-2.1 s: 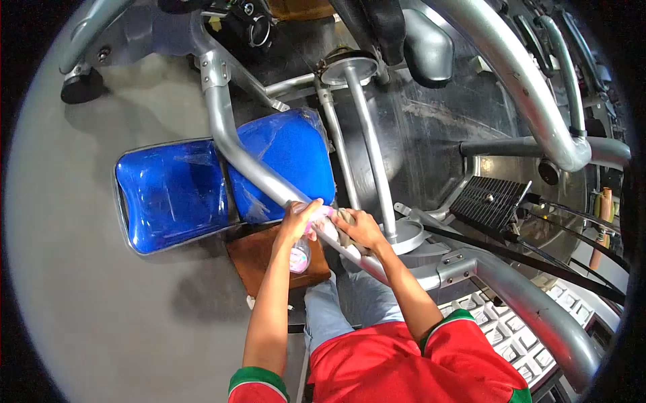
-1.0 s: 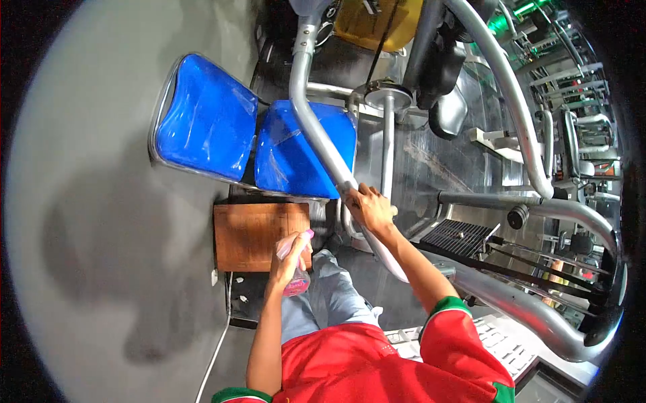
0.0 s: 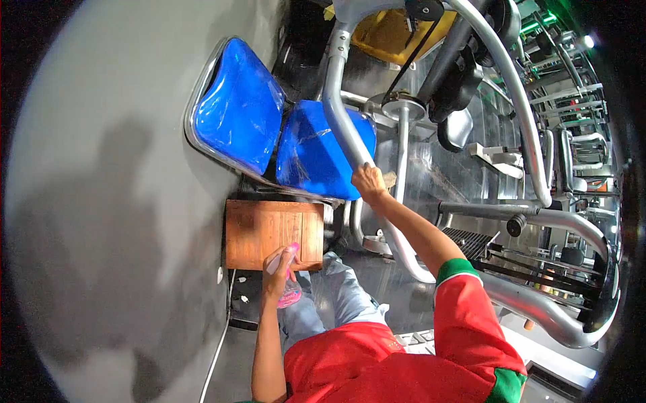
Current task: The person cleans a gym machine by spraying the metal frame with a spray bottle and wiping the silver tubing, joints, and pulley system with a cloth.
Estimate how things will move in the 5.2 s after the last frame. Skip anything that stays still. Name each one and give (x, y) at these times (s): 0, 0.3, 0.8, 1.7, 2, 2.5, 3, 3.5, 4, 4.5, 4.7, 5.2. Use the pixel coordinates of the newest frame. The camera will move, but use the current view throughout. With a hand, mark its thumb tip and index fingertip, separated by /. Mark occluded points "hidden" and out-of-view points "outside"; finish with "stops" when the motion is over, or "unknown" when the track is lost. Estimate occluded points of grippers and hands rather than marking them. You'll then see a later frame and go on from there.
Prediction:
pink spray bottle: (288, 282) (298, 269) (337, 232) (369, 173) (362, 170) (365, 170) (362, 172) (362, 172) (360, 174) (361, 179) (350, 200) (336, 224)
brownish cleaning cloth: (386, 180) (402, 206) (397, 200) (382, 193) (391, 202) (384, 183) (382, 177) (379, 171) (382, 171) (391, 181) (376, 164) (385, 159)
left hand: (287, 249)/(297, 255) (304, 236)/(309, 240) (348, 208)/(347, 210) (386, 159)/(382, 159) (385, 146)/(380, 159) (384, 139)/(379, 154) (381, 140)/(377, 154) (379, 138)/(376, 153) (377, 138)/(375, 154) (372, 143)/(371, 156) (354, 163)/(356, 174) (337, 188)/(344, 204)
right hand: (362, 185)/(362, 182) (378, 207)/(375, 203) (393, 202)/(395, 195) (377, 174)/(373, 178) (389, 185)/(383, 190) (383, 171)/(379, 177) (381, 165)/(376, 170) (378, 163)/(373, 165) (380, 165)/(378, 166) (385, 184)/(379, 173) (373, 170)/(367, 159) (359, 168)/(359, 166)

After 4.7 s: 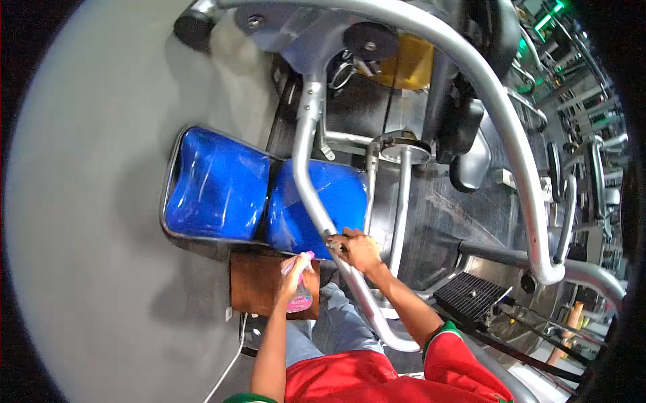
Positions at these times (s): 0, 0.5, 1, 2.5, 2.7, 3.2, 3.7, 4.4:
pink spray bottle: (300, 289) (280, 313) (260, 321) (278, 282) (292, 269) (290, 255) (286, 228) (280, 205)
brownish cleaning cloth: (340, 245) (353, 237) (332, 229) (341, 236) (334, 219) (349, 245) (343, 238) (341, 225)
left hand: (304, 254)/(313, 259) (279, 283)/(292, 294) (257, 294)/(270, 302) (286, 262)/(287, 259) (303, 249)/(304, 250) (301, 231)/(302, 232) (304, 205)/(307, 199) (317, 194)/(305, 201)
right hand: (335, 251)/(330, 239) (326, 246)/(327, 244) (313, 241)/(314, 242) (336, 237)/(338, 229) (329, 214)/(334, 209) (342, 234)/(351, 233) (340, 222)/(345, 226) (334, 213)/(339, 222)

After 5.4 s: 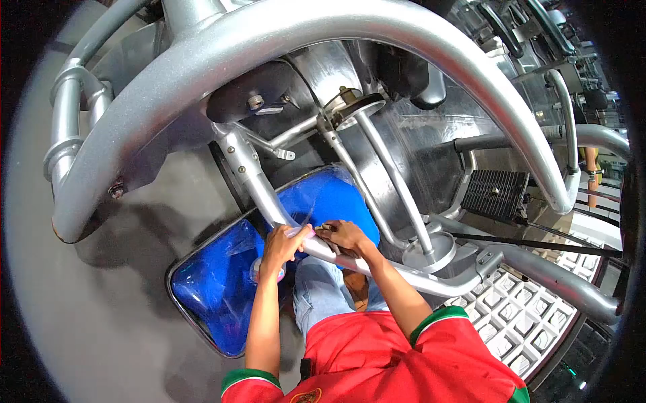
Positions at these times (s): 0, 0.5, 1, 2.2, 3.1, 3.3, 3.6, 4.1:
pink spray bottle: (273, 262) (279, 258) (280, 263) (296, 331) (278, 328) (277, 329) (273, 329) (275, 320)
brownish cleaning cloth: (327, 234) (330, 233) (335, 235) (314, 248) (319, 241) (302, 233) (308, 223) (307, 227)
left hand: (311, 228)/(306, 240) (294, 213)/(301, 227) (289, 221)/(300, 230) (279, 304)/(294, 295) (255, 301)/(274, 299) (254, 299)/(273, 298) (248, 300)/(267, 297) (251, 289)/(271, 287)
right hand: (318, 232)/(325, 225) (320, 232)/(326, 229) (326, 234)/(332, 232) (316, 261)/(311, 255) (310, 260)/(311, 254) (289, 250)/(289, 245) (303, 246)/(304, 244) (299, 253)/(302, 249)

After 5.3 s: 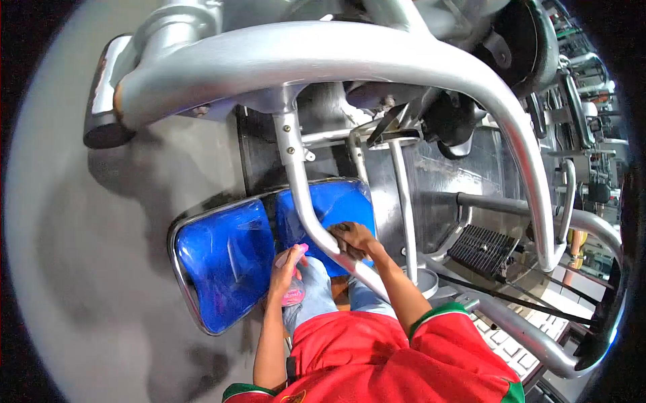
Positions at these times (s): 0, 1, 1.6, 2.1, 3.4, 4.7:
pink spray bottle: (293, 284) (293, 271) (287, 271) (287, 271) (269, 282) (259, 282)
brownish cleaning cloth: (343, 239) (330, 232) (324, 227) (319, 212) (317, 206) (315, 195)
left hand: (297, 245)/(307, 252) (293, 235)/(303, 241) (285, 236)/(295, 239) (282, 236)/(293, 243) (256, 248)/(270, 246) (243, 253)/(261, 252)
right hand: (332, 232)/(335, 230) (323, 218)/(325, 224) (321, 212)/(327, 213) (314, 195)/(321, 199) (287, 216)/(290, 214) (290, 216)/(295, 215)

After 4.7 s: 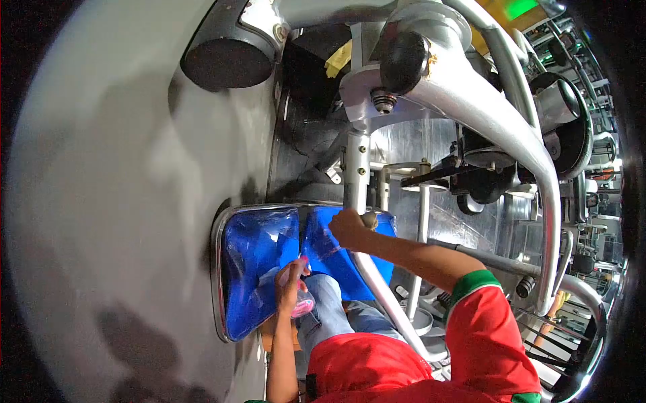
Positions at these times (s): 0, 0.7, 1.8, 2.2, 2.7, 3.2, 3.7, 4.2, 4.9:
pink spray bottle: (301, 294) (316, 285) (350, 219) (349, 217) (350, 216) (349, 216) (333, 226) (333, 224) (348, 217)
brownish cleaning cloth: (368, 220) (369, 196) (362, 242) (374, 218) (367, 205) (373, 208) (360, 184) (364, 180) (395, 242)
left hand: (295, 261)/(306, 263) (321, 254)/(323, 259) (361, 206)/(352, 204) (358, 206)/(350, 205) (357, 205)/(350, 205) (357, 204)/(349, 203) (337, 217)/(323, 215) (334, 211)/(324, 213) (355, 207)/(350, 204)
right hand: (339, 234)/(342, 234) (365, 207)/(361, 195) (360, 221)/(359, 221) (374, 202)/(373, 203) (364, 189)/(364, 191) (371, 204)/(376, 198) (331, 192)/(334, 186) (335, 191)/(336, 188) (400, 222)/(397, 218)

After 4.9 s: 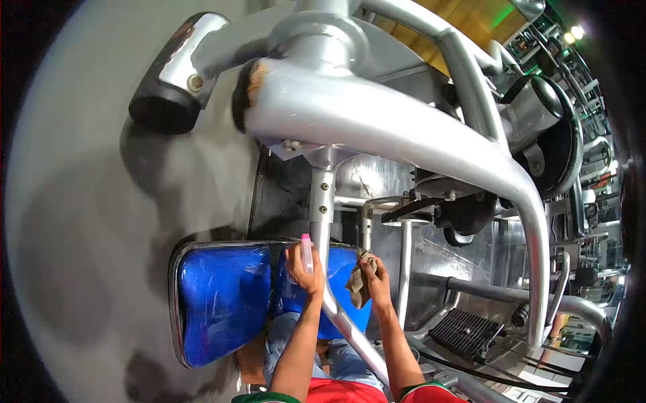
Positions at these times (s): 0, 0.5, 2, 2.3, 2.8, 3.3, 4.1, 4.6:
pink spray bottle: (306, 256) (295, 227) (311, 237) stops
brownish cleaning cloth: (359, 282) (350, 299) (321, 204) (326, 219) (334, 231) (331, 198) (332, 229) (333, 230)
left hand: (313, 246)/(308, 243) (320, 210)/(305, 209) (316, 231)/(306, 223) (318, 232)/(309, 223) stops
right hand: (363, 261)/(362, 257) (356, 280)/(353, 276) (313, 204)/(326, 184) (322, 224)/(323, 210) (337, 217)/(336, 210) (338, 181)/(341, 180) (336, 208)/(335, 208) (337, 206)/(338, 206)

